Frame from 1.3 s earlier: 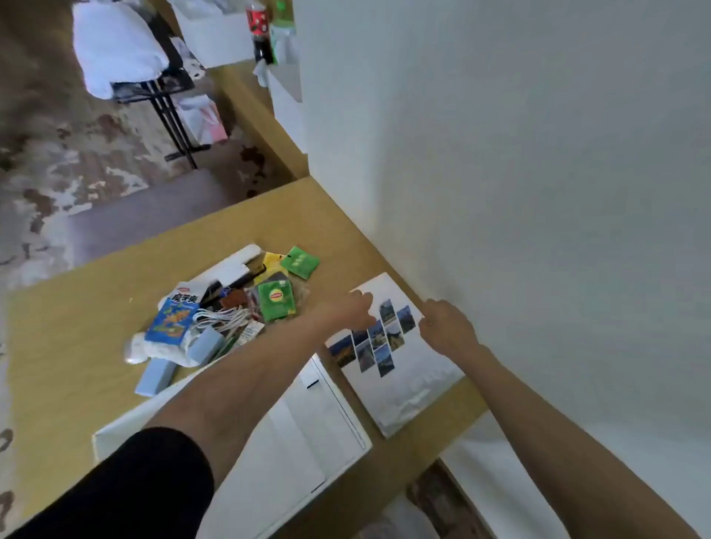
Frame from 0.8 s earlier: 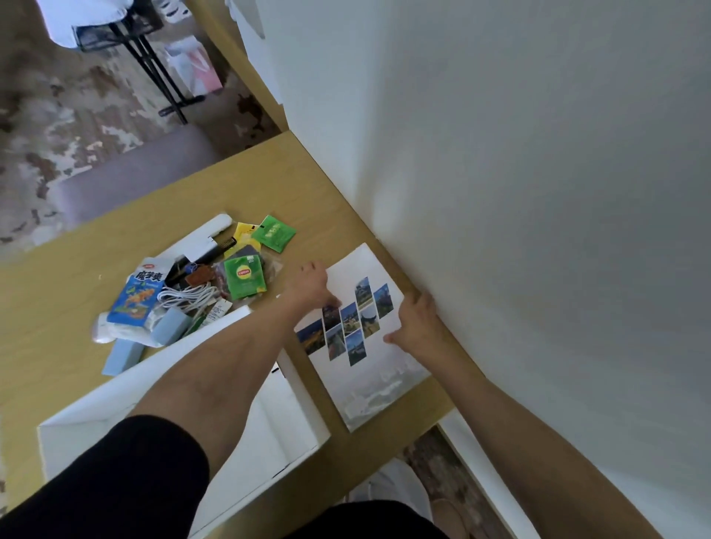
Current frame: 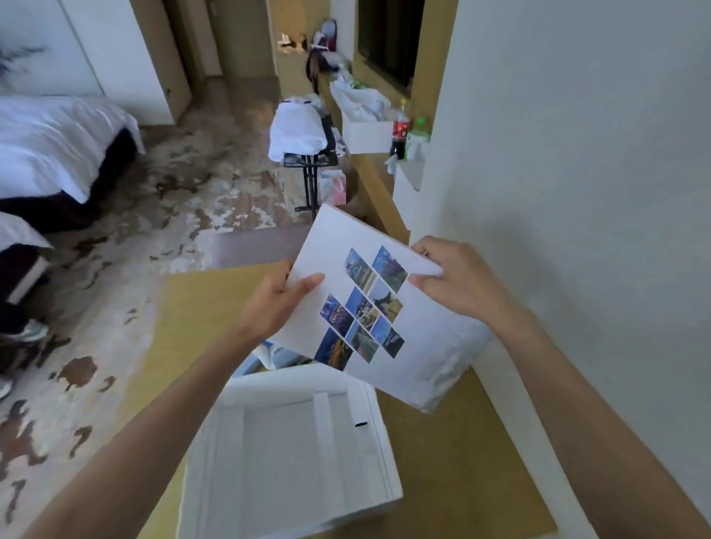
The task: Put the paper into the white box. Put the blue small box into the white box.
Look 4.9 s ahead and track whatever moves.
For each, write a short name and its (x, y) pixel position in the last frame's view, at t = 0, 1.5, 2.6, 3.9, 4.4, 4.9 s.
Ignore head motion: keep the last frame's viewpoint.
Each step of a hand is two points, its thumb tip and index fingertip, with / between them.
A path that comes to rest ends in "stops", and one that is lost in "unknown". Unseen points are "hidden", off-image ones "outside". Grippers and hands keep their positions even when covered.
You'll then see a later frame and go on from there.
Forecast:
white paper booklet with photo collage: (378, 311) (292, 468) (294, 456) stops
small light blue box: (248, 365) (248, 365) (243, 364) (250, 465) (248, 483) (242, 521)
small light blue box: (287, 358) (287, 358) (279, 361) (303, 451) (296, 464) (284, 510)
left hand: (318, 273)/(309, 275) (262, 486)/(287, 432) (245, 369)/(236, 355) (265, 479)/(254, 444) (230, 456)/(223, 462) (239, 508)/(240, 495)
right hand: (410, 277)/(413, 263) (322, 485)/(298, 432) (287, 357)/(276, 351) (290, 481)/(298, 440) (298, 479)/(285, 451) (277, 510)/(275, 494)

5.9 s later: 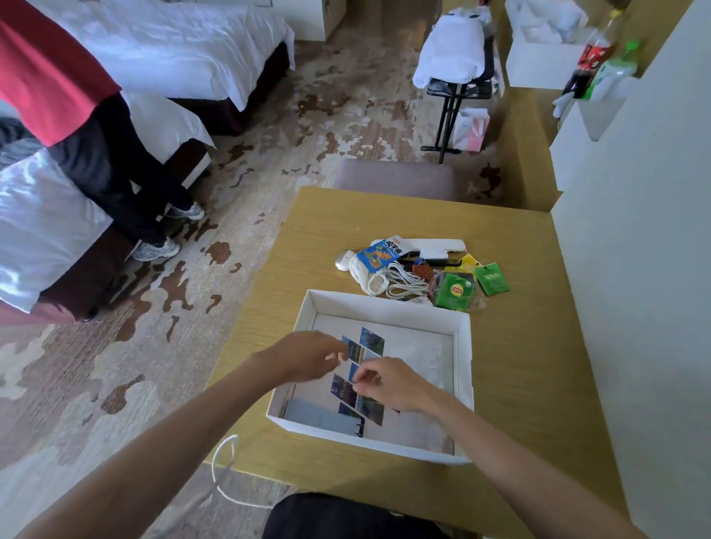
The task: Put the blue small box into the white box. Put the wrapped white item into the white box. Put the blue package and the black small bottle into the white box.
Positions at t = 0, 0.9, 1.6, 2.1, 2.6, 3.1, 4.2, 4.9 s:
white cloth item with bear print: (361, 271) (361, 271) (362, 263) (397, 243) (392, 241) (320, 293) (324, 338) (331, 327)
crumpled cream cloth item: (377, 284) (377, 284) (377, 284) (361, 284) (352, 252) (304, 300) (324, 349) (346, 340)
blue snack packet: (383, 253) (385, 250) (337, 256) (317, 250) stops
left hand: (340, 358)/(346, 358) (374, 257)/(364, 247) (324, 256)/(320, 263) (357, 277)/(344, 263) (340, 245)/(339, 251) (288, 266)/(322, 288) (298, 298)/(305, 291) (309, 265)/(314, 266)
right hand: (354, 385)/(354, 385) (394, 286)/(396, 281) (362, 267)/(377, 270) (389, 249)/(393, 247) (387, 252)/(396, 250) (342, 311)/(323, 304) (337, 363)/(331, 347) (348, 290)/(347, 288)

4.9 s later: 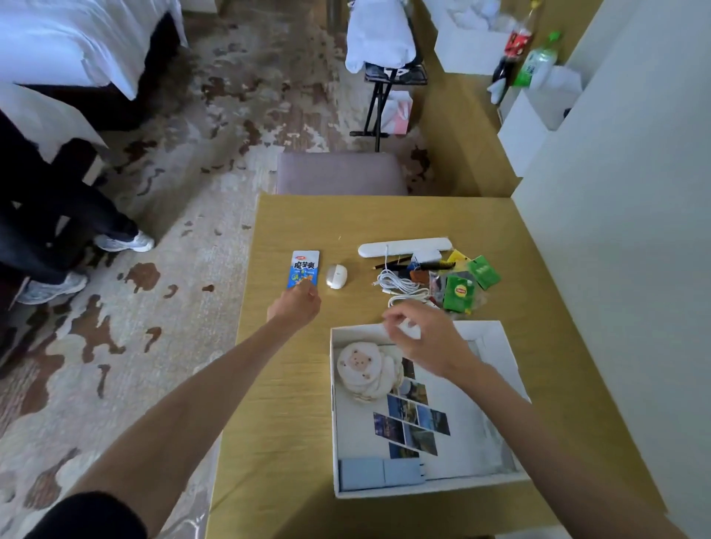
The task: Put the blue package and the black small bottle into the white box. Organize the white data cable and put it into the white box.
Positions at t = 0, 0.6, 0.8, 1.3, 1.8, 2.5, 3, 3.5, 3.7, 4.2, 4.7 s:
blue snack packet: (303, 269) (305, 277) (303, 281) (342, 277) (407, 409) (398, 433) stops
small white tube bottle with black cap: (411, 317) (411, 317) (407, 322) (404, 290) (440, 333) (390, 403) (402, 400) stops
coiled white data cable: (397, 282) (397, 282) (397, 282) (397, 282) (397, 282) (397, 282) (397, 282) (389, 279) (397, 260) (477, 258) (480, 311)
coiled white data cable: (405, 299) (405, 299) (405, 299) (405, 299) (405, 299) (405, 299) (405, 299) (405, 299) (405, 299) (414, 295) (408, 267)
left hand: (312, 295)/(315, 295) (315, 295)/(284, 282) (306, 287)/(295, 289) (340, 291)/(333, 291) (396, 409)/(401, 388) (354, 385)/(357, 369) (369, 284)/(368, 275) (374, 292)/(376, 282) (373, 290)/(372, 283) (413, 300)/(406, 293) (411, 264)/(402, 269)
right hand: (387, 326)/(383, 322) (409, 317)/(397, 305) (417, 320)/(399, 320) (408, 303)/(412, 292) (441, 350)/(438, 337) (400, 406)/(387, 385) (441, 285)/(434, 278) (395, 286)/(396, 276) (397, 272)/(409, 276) (470, 260)/(468, 261) (476, 334)/(479, 318)

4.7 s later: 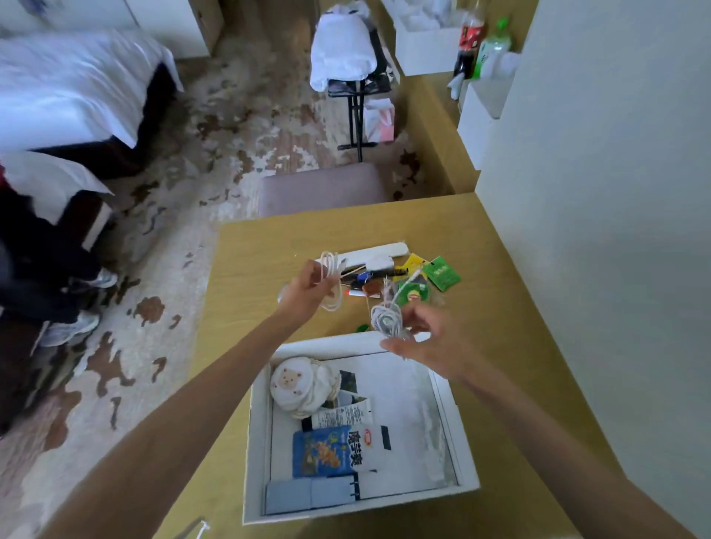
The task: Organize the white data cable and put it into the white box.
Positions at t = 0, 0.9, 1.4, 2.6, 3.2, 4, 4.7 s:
coiled white data cable: (388, 319) (346, 371) hidden (355, 368) stops
coiled white data cable: (330, 280) (283, 365) (327, 352) (328, 349) (329, 355) (395, 364) (333, 377)
left hand: (334, 276)/(325, 282) (288, 359)/(285, 360) (326, 361)/(330, 341) (340, 342)/(342, 339) (330, 349)/(336, 342) (352, 387)/(342, 360) (299, 400)/(303, 389)
right hand: (382, 344)/(389, 326) (347, 392)/(347, 362) (333, 344)/(336, 348) (364, 322)/(373, 345) (344, 349)/(352, 339) (398, 367)/(397, 375) (364, 365)/(368, 371)

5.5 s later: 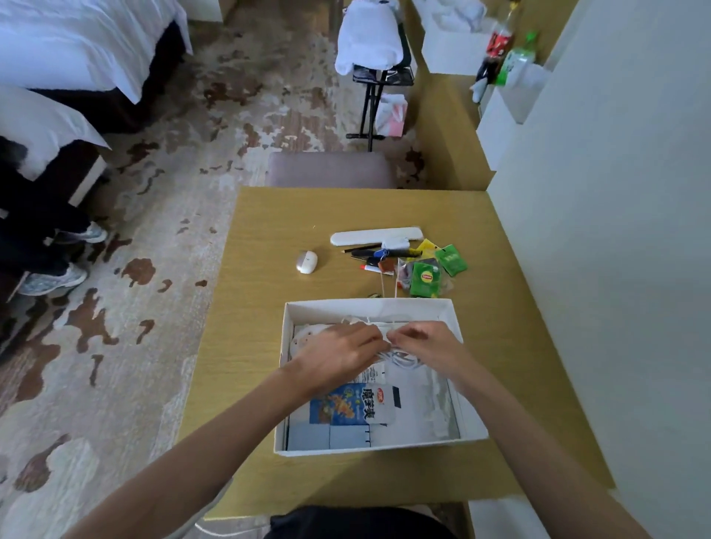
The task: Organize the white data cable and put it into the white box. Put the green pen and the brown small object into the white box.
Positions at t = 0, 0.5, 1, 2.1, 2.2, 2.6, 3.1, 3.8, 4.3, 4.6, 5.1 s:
coiled white data cable: (393, 348) (390, 342) (382, 338) (362, 345) stops
green pen: hidden hidden hidden (375, 295) (375, 295) (375, 295) (351, 306) (344, 243) (357, 348) (360, 405) (341, 419)
brown key fob with keys: (387, 264) (387, 264) (387, 264) (387, 264) (387, 264) (387, 264) (385, 266) (406, 231) (408, 282) (387, 349) (348, 373)
left hand: (377, 352)/(389, 342) (394, 336)/(393, 337) (386, 327)/(388, 332) (358, 319)/(359, 315) (345, 296)/(352, 295) (358, 271)/(363, 272) (373, 306)/(360, 296) (345, 240)/(346, 238) (344, 356)/(357, 339) (337, 400)/(357, 389) (316, 304)/(328, 307)
right hand: (388, 335)/(387, 340) (395, 327)/(393, 332) (395, 313)/(398, 320) (397, 320)/(397, 320) (415, 296)/(413, 298) (413, 269)/(412, 274) (384, 267)/(382, 254) (407, 226)/(399, 219) (414, 278)/(404, 273) (389, 349)/(380, 345) (363, 364)/(357, 353)

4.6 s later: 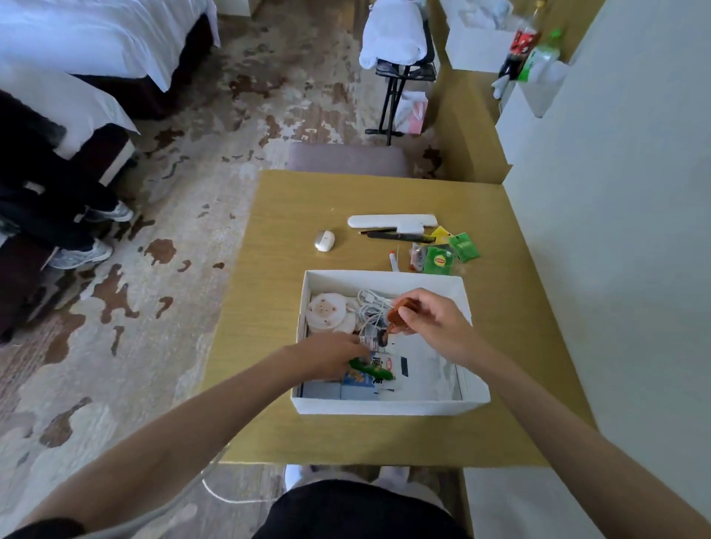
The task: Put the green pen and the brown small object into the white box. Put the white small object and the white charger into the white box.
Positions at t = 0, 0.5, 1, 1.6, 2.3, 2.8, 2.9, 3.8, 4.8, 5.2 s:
white charging cable with zip tie: (406, 281) (406, 281) (406, 281) (398, 289) (413, 236) (397, 332) (398, 333) (407, 324) (404, 306) (397, 307)
green pen: (370, 369) (351, 381) stops
brown key fob with keys: (399, 316) (357, 342) stops
tiny white tube with orange cap: (393, 261) (393, 261) (393, 261) (392, 265) (367, 265) (359, 368) stops
left hand: (349, 362)/(368, 354) (334, 270)/(345, 275) (380, 268)/(382, 263) (389, 257)/(394, 252) (352, 274)/(353, 266) (347, 357)/(348, 342) (359, 354)/(362, 335) (399, 319)/(390, 305) (404, 294)/(398, 299) (394, 299)/(395, 299)
right hand: (401, 312)/(393, 309) (375, 328)/(370, 319) (422, 260)/(413, 257) (409, 292)/(405, 285) (418, 253)/(430, 251) (406, 342)/(421, 337) (408, 344)/(421, 339) (405, 313)/(400, 313) (409, 283)/(410, 292) (393, 310)/(394, 304)

